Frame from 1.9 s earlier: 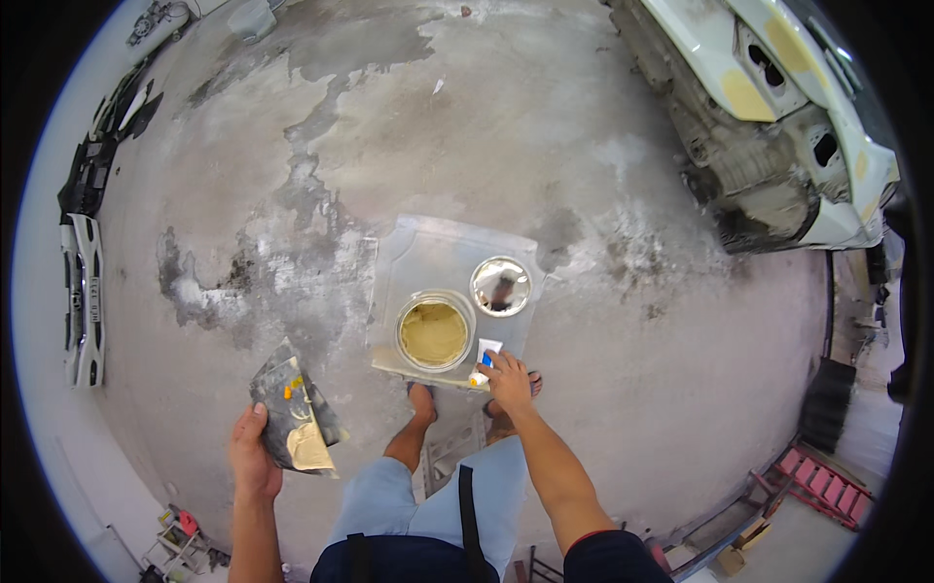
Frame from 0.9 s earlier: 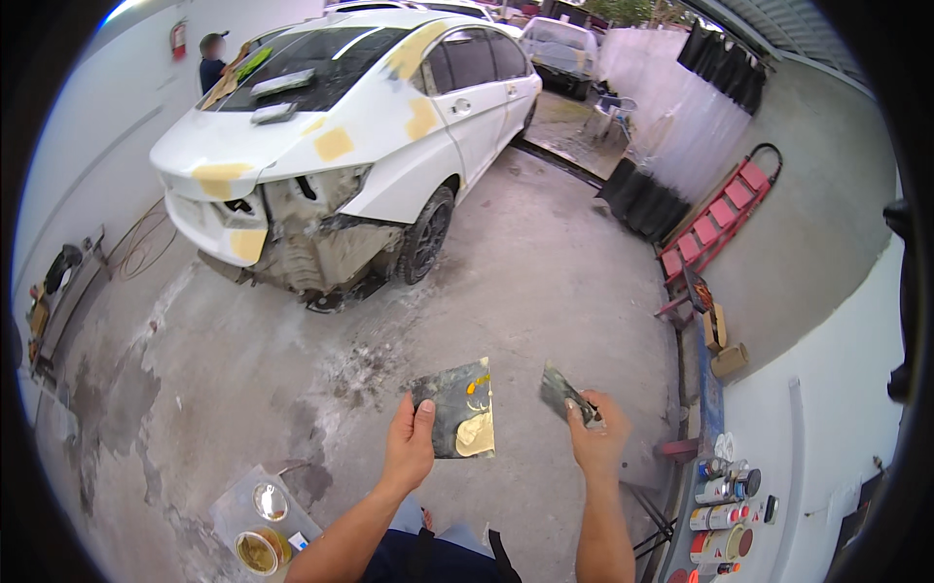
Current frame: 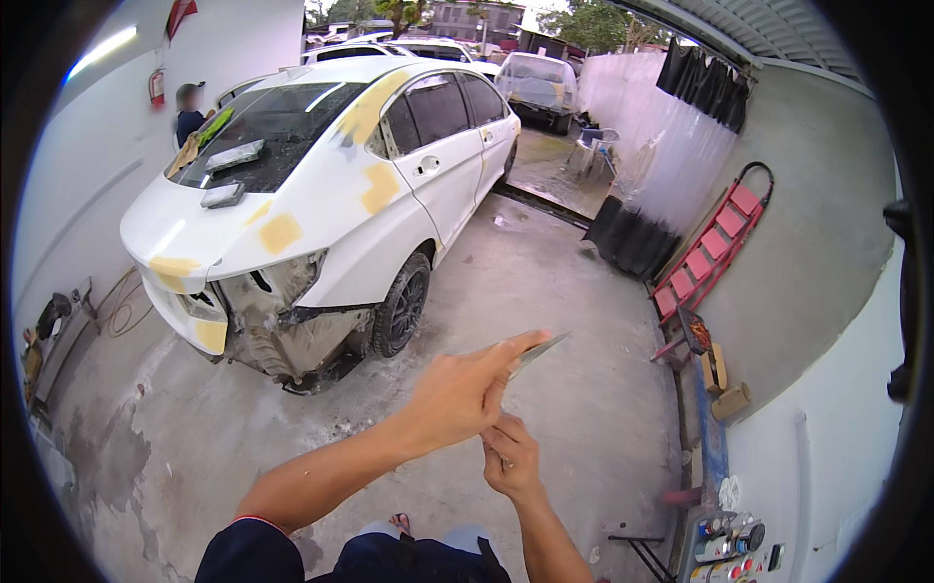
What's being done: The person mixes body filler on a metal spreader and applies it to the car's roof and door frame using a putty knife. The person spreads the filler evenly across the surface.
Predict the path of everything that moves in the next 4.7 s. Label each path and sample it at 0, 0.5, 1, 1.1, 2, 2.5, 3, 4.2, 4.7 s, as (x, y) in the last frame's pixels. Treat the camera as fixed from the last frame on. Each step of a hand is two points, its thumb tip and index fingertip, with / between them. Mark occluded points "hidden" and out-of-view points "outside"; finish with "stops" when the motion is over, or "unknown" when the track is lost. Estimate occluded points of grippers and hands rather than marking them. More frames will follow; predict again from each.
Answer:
large metal mixing spreader: (534, 354) (493, 435) (454, 461) (424, 461) (388, 465) (393, 443) (418, 435) (398, 455) (396, 470)
small metal putty blade: (548, 470) (560, 425) (521, 429) (489, 465) (419, 453) (461, 428) (493, 383) (438, 443) (438, 457)
left hand: (502, 358)/(524, 325) (469, 443)/(461, 431) (433, 471)/(419, 457) (404, 473)/(390, 460) (364, 468)/(360, 455) (368, 454)/(363, 437) (401, 442)/(381, 409) (373, 463)/(359, 446) (370, 473)/(364, 456)
right hand: (486, 441)/(476, 423) (606, 438)/(556, 407) (532, 446)/(509, 434) (495, 469)/(482, 456) (418, 475)/(423, 467) (473, 447)/(458, 437) (496, 427)/(489, 416) (454, 469)/(449, 461) (448, 489)/(448, 481)

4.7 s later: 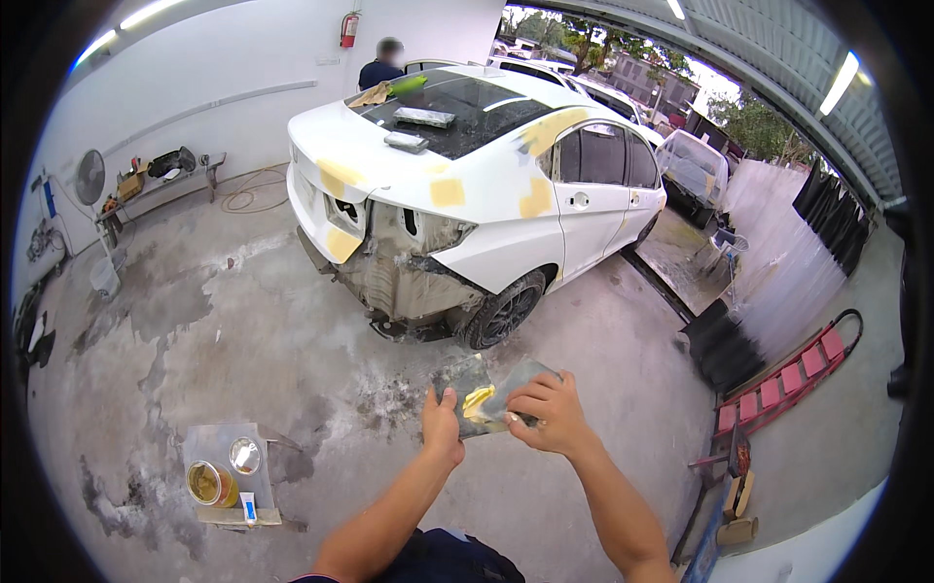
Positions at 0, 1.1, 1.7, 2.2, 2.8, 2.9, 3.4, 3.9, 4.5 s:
large metal mixing spreader: (470, 396) (515, 385) (490, 399) (498, 385) (517, 343) (501, 338) (472, 376) (475, 394) (492, 384)
small metal putty blade: (518, 391) (602, 388) (571, 409) (550, 408) (541, 375) (535, 383) (522, 381) (515, 387) (527, 387)
left hand: (450, 386)/(449, 374) (495, 370)/(504, 362) (476, 378)/(486, 368) (472, 382)/(469, 372) (499, 353)/(500, 320) (475, 343)/(475, 309) (442, 371)/(442, 361) (459, 385)/(453, 377) (469, 376)/(470, 366)
right hand: (509, 422)/(514, 415) (631, 370)/(610, 387) (589, 364)/(558, 390) (546, 426)/(542, 404) (532, 421)/(522, 408) (533, 417)/(525, 403) (547, 391)/(530, 380) (510, 414)/(512, 407) (537, 418)/(531, 404)

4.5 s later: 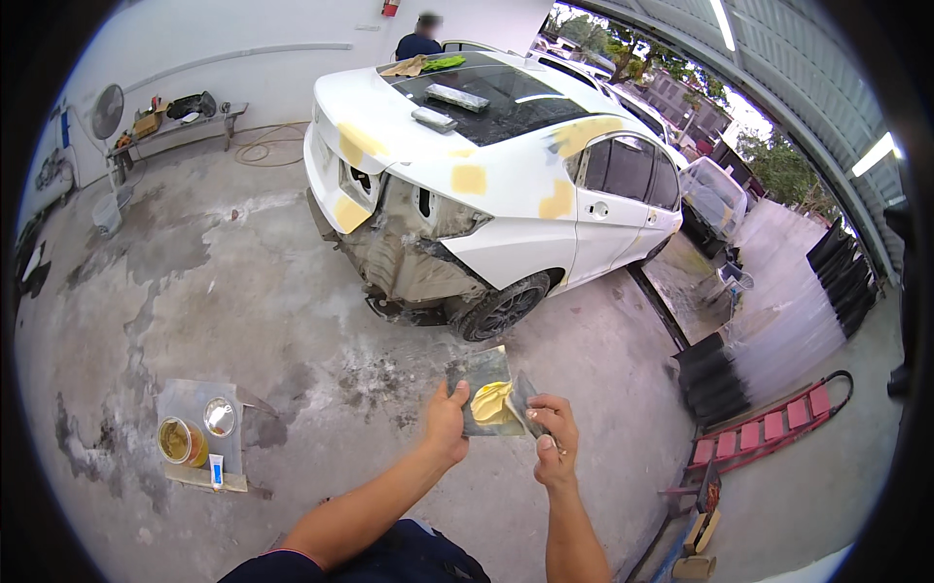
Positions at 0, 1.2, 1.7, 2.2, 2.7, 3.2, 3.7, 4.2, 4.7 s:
large metal mixing spreader: (486, 392) (504, 400) (492, 382) (482, 412) (489, 406) (505, 398) (528, 397) (495, 394) (487, 410)
small metal putty blade: (524, 405) (578, 439) (536, 447) (540, 417) (544, 429) (553, 434) (549, 409) (583, 408) (541, 416)
left hand: (464, 381)/(466, 370) (485, 378)/(484, 359) (472, 381)/(473, 365) (467, 402)/(462, 389) (470, 396)/(469, 382) (481, 387)/(482, 373) (498, 396)/(504, 361) (474, 388)/(472, 376) (471, 394)/(468, 382)
right hand: (530, 439)/(526, 423) (601, 470)/(587, 443) (544, 454)/(541, 443) (518, 446)/(524, 439) (543, 466)/(538, 448) (557, 449)/(552, 437) (526, 454)/(525, 438) (588, 426)/(573, 407) (531, 438)/(533, 428)

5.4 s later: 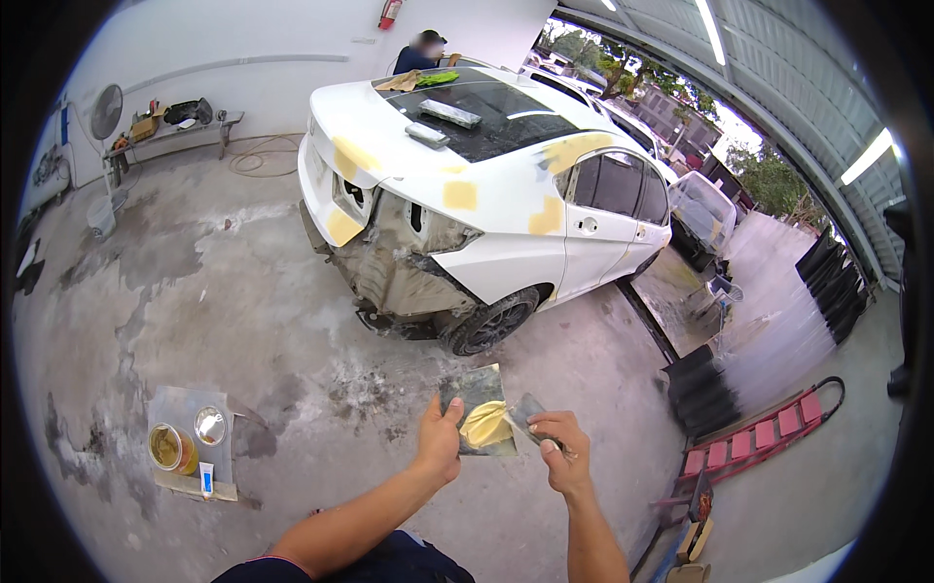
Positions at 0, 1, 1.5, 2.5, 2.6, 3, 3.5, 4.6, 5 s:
large metal mixing spreader: (479, 411) (536, 393) (486, 412) (480, 423) (479, 425) (510, 422) (510, 400) (495, 422) (482, 402)
small metal putty blade: (528, 418) (555, 417) (533, 449) (519, 431) (516, 443) (554, 445) (545, 455) (540, 436) (533, 447)
left hand: (459, 401)/(461, 388) (524, 401)/(533, 366) (458, 402)/(460, 386) (465, 414)/(469, 403) (465, 416)/(468, 405) (486, 410)/(494, 400) (482, 390)/(488, 375) (471, 414)/(469, 401) (455, 399)/(456, 384)
right hand: (537, 445)/(532, 433) (531, 463)/(526, 448) (567, 456)/(546, 437) (509, 466)/(513, 457) (510, 472)/(514, 463) (566, 465)/(547, 450) (537, 474)/(537, 454) (556, 459)/(539, 443) (530, 464)/(525, 444)

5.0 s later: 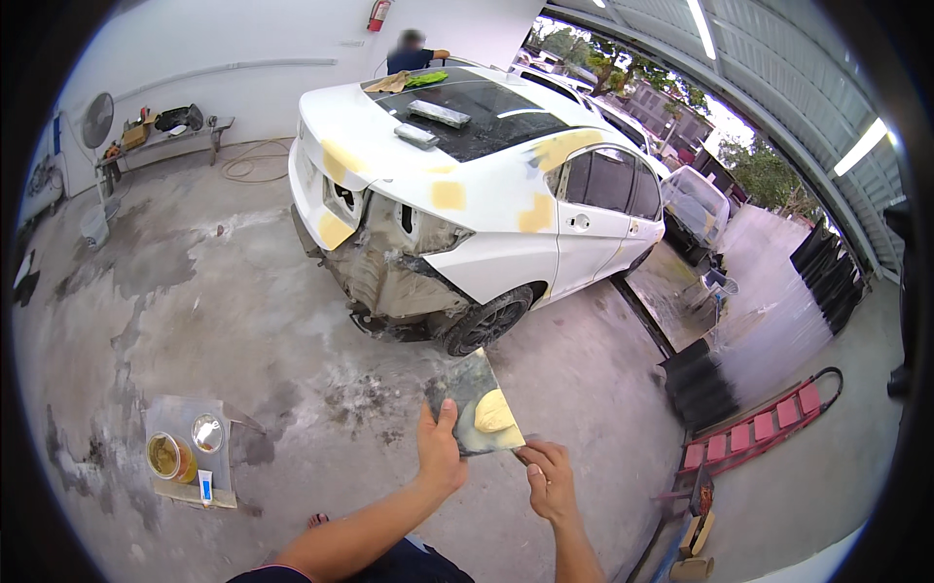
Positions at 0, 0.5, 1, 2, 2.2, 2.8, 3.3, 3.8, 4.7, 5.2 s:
large metal mixing spreader: (476, 404) (470, 425) (478, 418) (543, 401) (463, 368) (481, 398) (464, 415) (477, 419) (555, 403) (462, 424)
small metal putty blade: (528, 447) (516, 434) (535, 436) (543, 437) (569, 441) (530, 446) (519, 429) (536, 440) (556, 426) (537, 418)
left hand: (448, 401)/(449, 386) (454, 416)/(458, 405) (461, 408)/(461, 397) (521, 414)/(532, 384) (445, 375)/(436, 342) (459, 393)/(460, 381) (447, 406)/(439, 395) (465, 407)/(467, 397) (539, 413)/(553, 383) (438, 409)/(437, 394)
right hand: (525, 465)/(520, 445) (511, 468)/(507, 456) (524, 478)/(525, 458) (520, 482)/(512, 465) (598, 471)/(583, 442) (537, 458)/(526, 442) (506, 465)/(508, 451) (520, 478)/(521, 462) (533, 474)/(529, 457) (570, 454)/(553, 417)

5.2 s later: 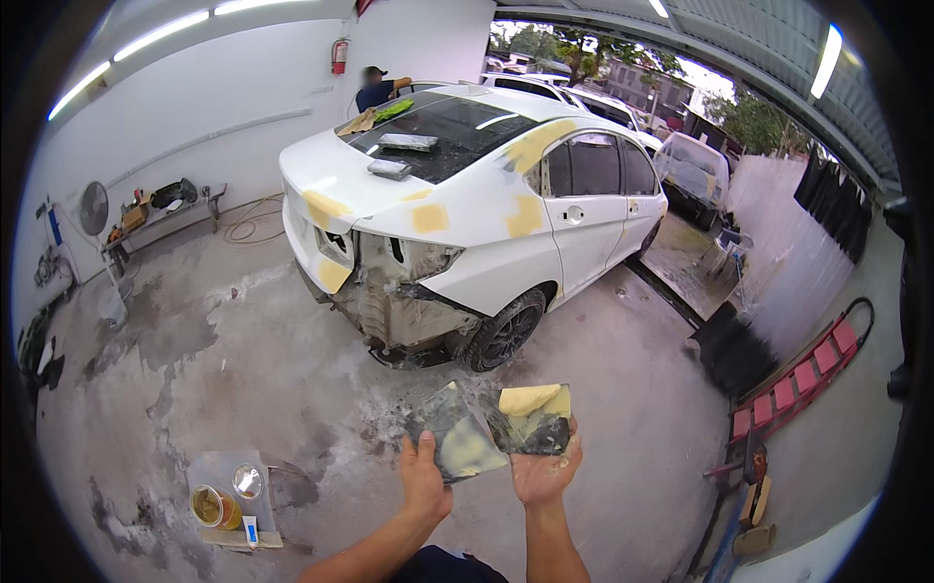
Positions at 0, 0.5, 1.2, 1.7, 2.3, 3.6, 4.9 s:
large metal mixing spreader: (455, 434) (465, 410) (461, 419) (468, 418) (503, 387) (446, 420) (252, 314)
small metal putty blade: (531, 418) (509, 429) (493, 430) (518, 442) (527, 414) (490, 424) (351, 355)
left hand: (428, 423)/(428, 409) (439, 405)/(443, 396) (442, 415)/(445, 405) (439, 413)/(444, 401) (488, 406)/(489, 380) (425, 411)/(428, 401) (225, 319)/(235, 306)
right hand: (570, 449)/(548, 415) (521, 433)/(508, 418) (503, 465)/(499, 450) (531, 457)/(518, 437) (521, 462)/(515, 444) (489, 457)/(482, 443) (391, 356)/(361, 340)

